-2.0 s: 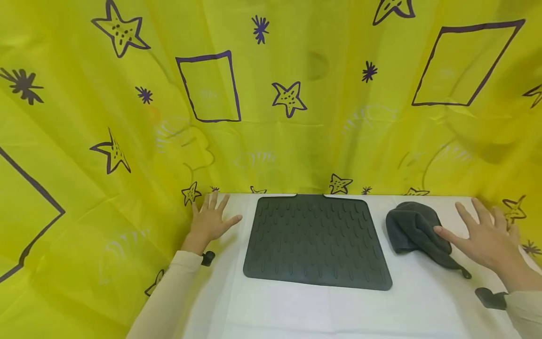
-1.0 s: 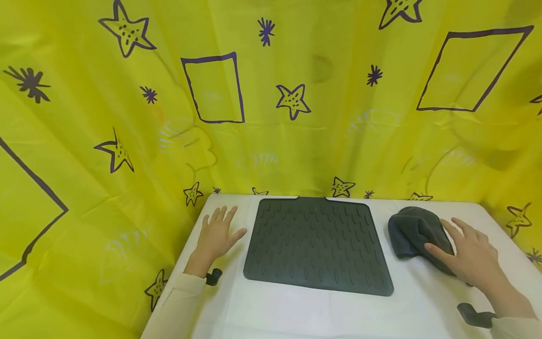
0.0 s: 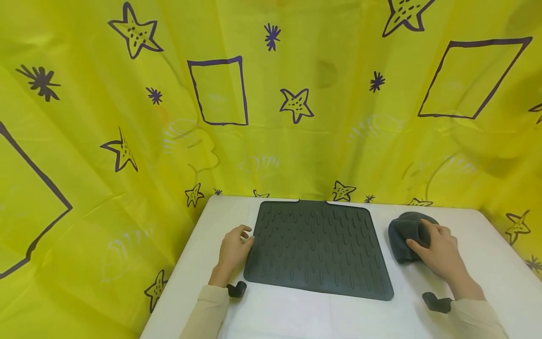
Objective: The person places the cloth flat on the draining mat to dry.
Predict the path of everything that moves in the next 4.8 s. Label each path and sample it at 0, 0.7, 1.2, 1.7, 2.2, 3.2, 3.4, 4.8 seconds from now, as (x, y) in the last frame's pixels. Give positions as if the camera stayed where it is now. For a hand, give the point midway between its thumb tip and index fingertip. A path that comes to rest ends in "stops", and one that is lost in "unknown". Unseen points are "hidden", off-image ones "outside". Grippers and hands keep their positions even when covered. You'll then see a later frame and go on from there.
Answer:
dark grey cloth: (412, 235) (414, 237) (414, 236) (414, 235) (409, 234) (374, 231) (364, 229) (322, 228)
right hand: (421, 230) (419, 236) (423, 239) (429, 238) (429, 236) (398, 222) (390, 220) (343, 216)

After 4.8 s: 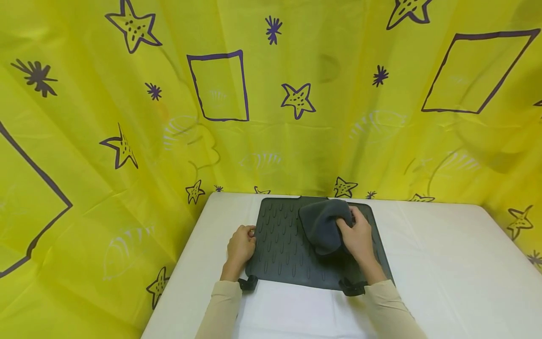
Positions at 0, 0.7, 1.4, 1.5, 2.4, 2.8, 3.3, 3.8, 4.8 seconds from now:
dark grey cloth: (324, 225) (314, 234) (312, 234) (311, 234) (315, 237) (315, 237) (316, 237) (316, 237) (319, 234)
left hand: (258, 234) (258, 233) (259, 234) (259, 234) (262, 232) (282, 245) (300, 264) (301, 255) (284, 236)
right hand: (345, 213) (334, 224) (331, 229) (331, 229) (346, 240) (356, 244) (354, 255) (353, 262) (369, 254)

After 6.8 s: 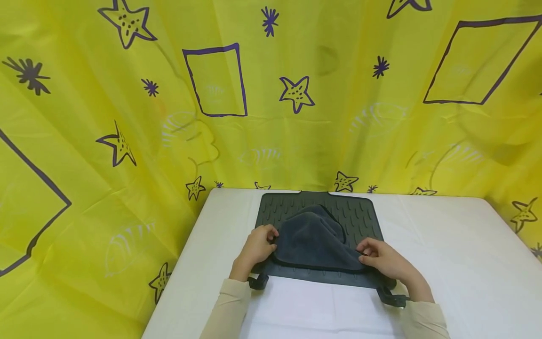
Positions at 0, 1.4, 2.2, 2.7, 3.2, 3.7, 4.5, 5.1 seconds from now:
left hand: (280, 242) (277, 236) (297, 217) (298, 220) (297, 220) (290, 211) (285, 211) (285, 210)
right hand: (363, 256) (369, 247) (351, 238) (349, 241) (349, 223) (348, 211) (351, 227) (354, 222)

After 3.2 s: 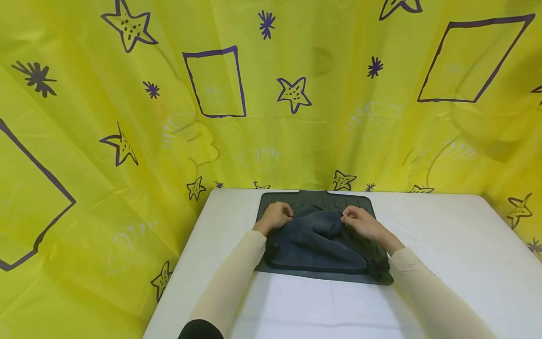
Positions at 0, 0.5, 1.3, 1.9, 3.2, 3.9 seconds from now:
left hand: (296, 218) (289, 210) (284, 210) (284, 209) (279, 206) (277, 205)
right hand: (347, 220) (345, 208) (349, 224) (352, 220) (357, 215) (358, 204)

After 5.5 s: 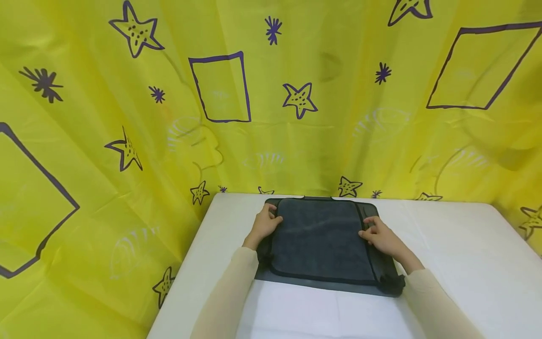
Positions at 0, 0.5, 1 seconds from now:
left hand: (283, 214) (281, 232) unknown
right hand: (367, 229) (368, 253) unknown

